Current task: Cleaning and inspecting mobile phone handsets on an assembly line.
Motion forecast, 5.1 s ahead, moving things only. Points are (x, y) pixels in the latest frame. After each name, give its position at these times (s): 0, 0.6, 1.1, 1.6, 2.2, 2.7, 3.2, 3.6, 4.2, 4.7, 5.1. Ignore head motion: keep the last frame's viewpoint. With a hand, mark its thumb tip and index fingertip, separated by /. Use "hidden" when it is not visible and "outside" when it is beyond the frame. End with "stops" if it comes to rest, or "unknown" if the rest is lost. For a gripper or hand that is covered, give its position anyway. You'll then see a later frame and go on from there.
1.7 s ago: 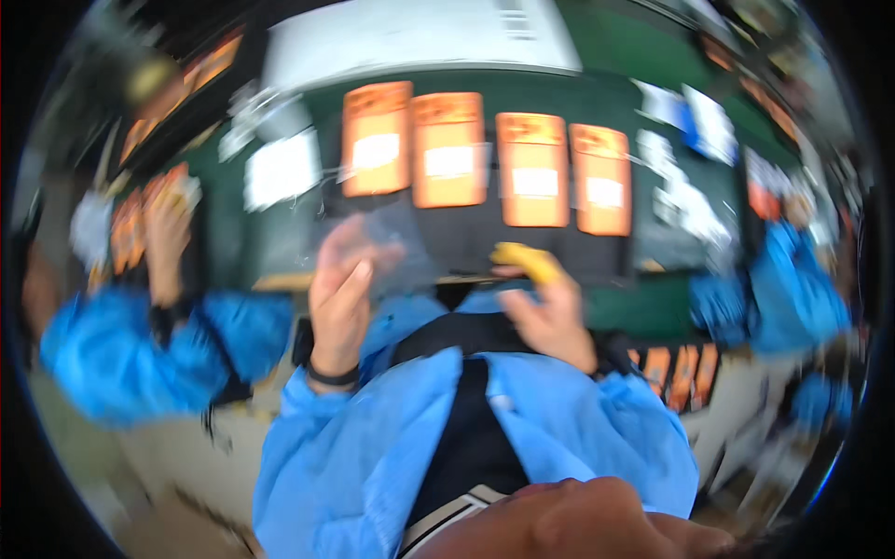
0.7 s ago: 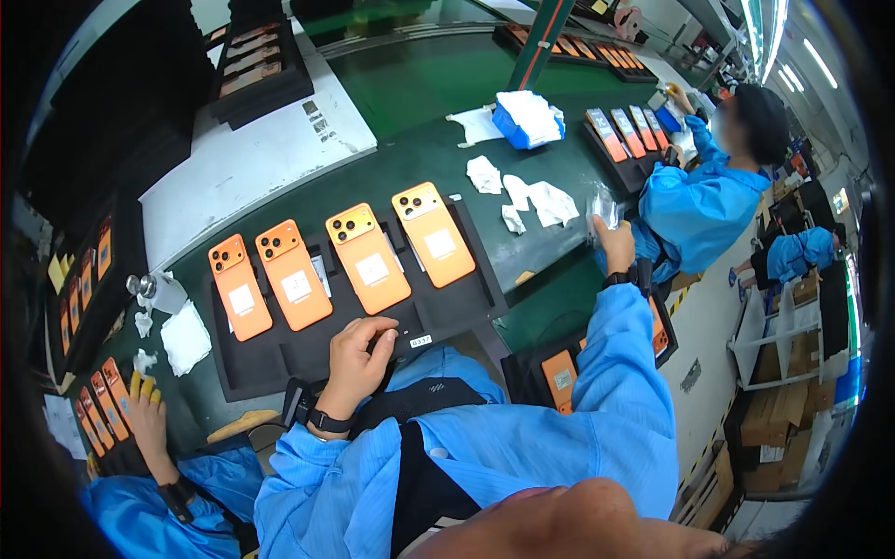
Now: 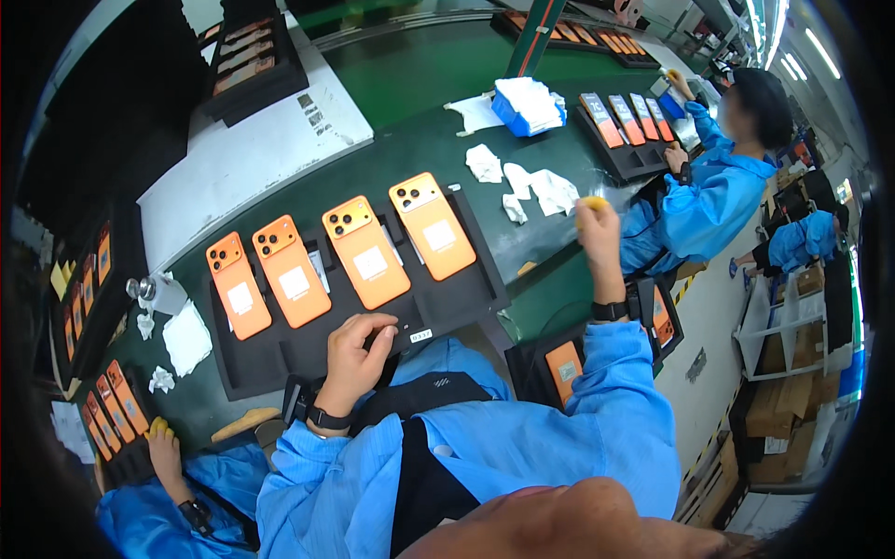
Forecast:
black tray of four orange phones: (347, 286) (347, 286) (350, 290) (353, 292) (359, 305) (337, 315) (331, 307) stops
black tray of four orange phones: (119, 419) (119, 419) (119, 419) (119, 419) (119, 419) (119, 419) (119, 419) (207, 183) (296, 115) (300, 107) (357, 71)
left hand: (388, 329)/(390, 322) (388, 331)/(392, 323) (259, 343)/(256, 337) (236, 351)/(213, 332) (241, 381)/(220, 354) (246, 385)/(224, 357) stops
right hand: (578, 200)/(577, 207) (494, 252)/(477, 250) (492, 238)/(496, 220) (492, 237)/(497, 221) (494, 243)/(499, 230) (525, 228)/(532, 233) (371, 197)/(372, 180) (308, 192)/(306, 172) (431, 115)/(428, 99) (294, 187)/(294, 169) (365, 130)/(363, 120)

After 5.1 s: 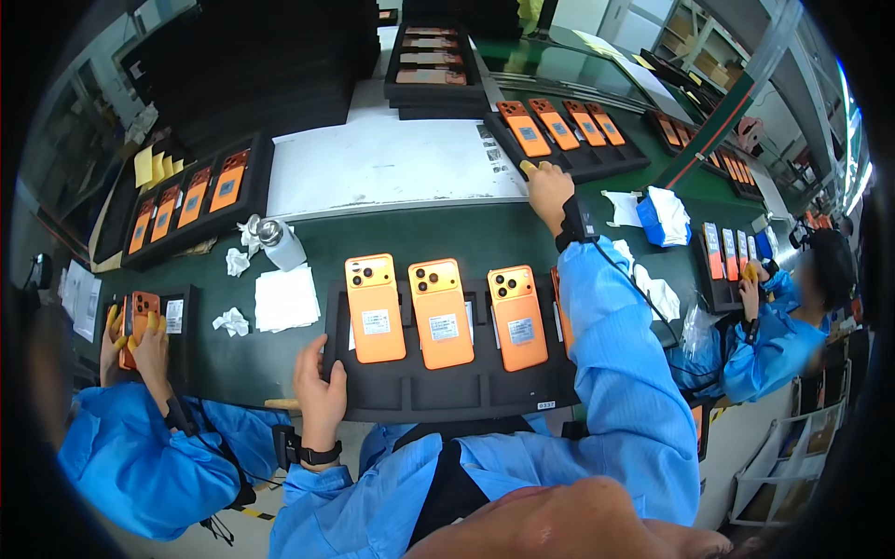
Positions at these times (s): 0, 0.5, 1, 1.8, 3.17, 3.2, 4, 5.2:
black tray of four orange phones: (566, 140) (626, 166) stops
small crumpled white wipe: (631, 306) (631, 306) (631, 306) (631, 306) (631, 306) (631, 306) (637, 304) (576, 266)
left hand: (337, 366)/(325, 339) (336, 358)/(327, 333) (533, 501)/(534, 467) (512, 410)/(525, 393) (503, 400)/(509, 383) (501, 400)/(508, 382) (500, 394)/(505, 382) (562, 391)/(573, 356)
right hand: (531, 184)/(531, 175) (595, 262)/(600, 237) (612, 356)/(623, 333) (582, 366)/(608, 331) (600, 353)/(606, 334) (598, 352)/(604, 333) (630, 306)/(638, 305) (573, 293)/(570, 279)

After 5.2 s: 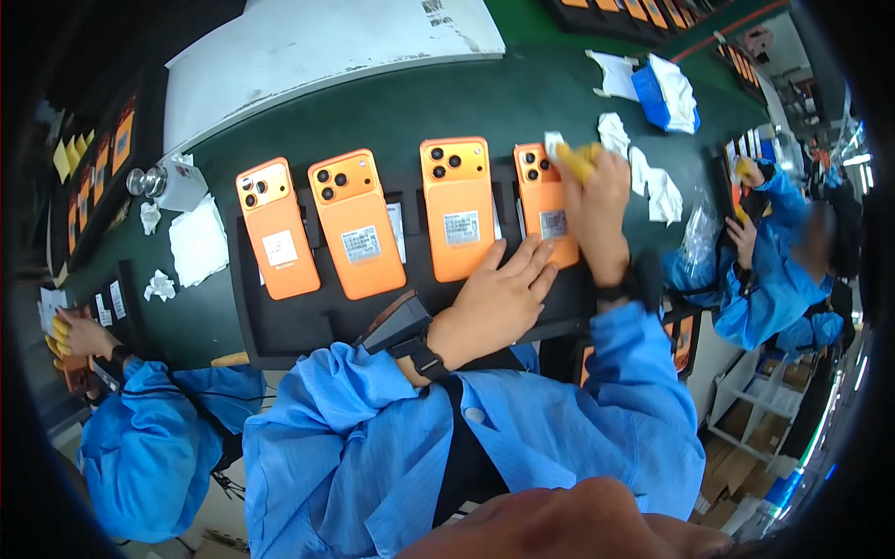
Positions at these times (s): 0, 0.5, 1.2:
small crumpled white wipe: (555, 145) (525, 170) (526, 151)

